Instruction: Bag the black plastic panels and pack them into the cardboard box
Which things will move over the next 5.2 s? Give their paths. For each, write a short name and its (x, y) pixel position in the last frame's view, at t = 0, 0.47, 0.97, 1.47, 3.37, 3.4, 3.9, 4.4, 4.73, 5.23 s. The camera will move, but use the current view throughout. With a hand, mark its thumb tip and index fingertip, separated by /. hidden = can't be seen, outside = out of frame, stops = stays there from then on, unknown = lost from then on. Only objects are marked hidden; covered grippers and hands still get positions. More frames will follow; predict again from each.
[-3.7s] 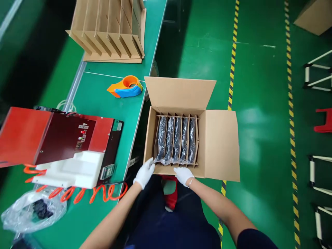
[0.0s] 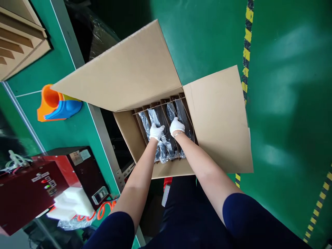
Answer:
open cardboard box: (158, 131) (158, 131) (158, 131) (158, 131) (163, 136) (163, 136) (165, 138) (183, 153) (180, 154) (171, 155)
bagged black plastic panel: (148, 131) (148, 131) (148, 131) (148, 131) (148, 131) (148, 131) (148, 131) (148, 131) (148, 131) (170, 141)
bagged black plastic panel: (184, 121) (184, 121) (185, 128) (184, 127) (206, 147) stops
left hand: (164, 125)/(161, 124) (163, 125)/(160, 124) (185, 118)/(182, 110) (187, 109)/(183, 107) (212, 158)/(203, 148) (213, 159)/(203, 149) (209, 154)/(205, 151) unknown

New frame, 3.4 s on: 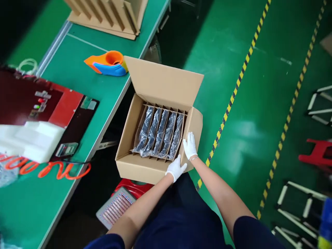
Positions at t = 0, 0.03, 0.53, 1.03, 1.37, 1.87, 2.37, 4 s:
open cardboard box: (157, 133) (157, 133) (157, 136) (171, 148) (169, 149) (162, 145) stops
bagged black plastic panel: (145, 129) (145, 129) (145, 129) (145, 129) (145, 129) (157, 141) (156, 140) (154, 141)
right hand: (185, 141)/(188, 134) (186, 141)/(189, 134) (189, 130)/(189, 127) (199, 146)/(198, 142) (200, 145)/(200, 140) (183, 151)/(185, 146) (168, 120)/(169, 122) (170, 123)/(169, 122)

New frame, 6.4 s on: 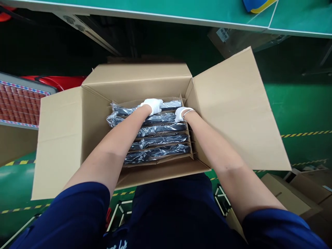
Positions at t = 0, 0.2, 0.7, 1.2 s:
left hand: (161, 112)/(161, 107) (159, 107)/(158, 104) stops

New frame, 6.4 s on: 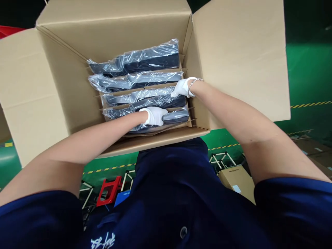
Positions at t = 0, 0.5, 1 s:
left hand: (161, 125)/(164, 119) (160, 122)/(164, 118) (160, 104)/(163, 96)

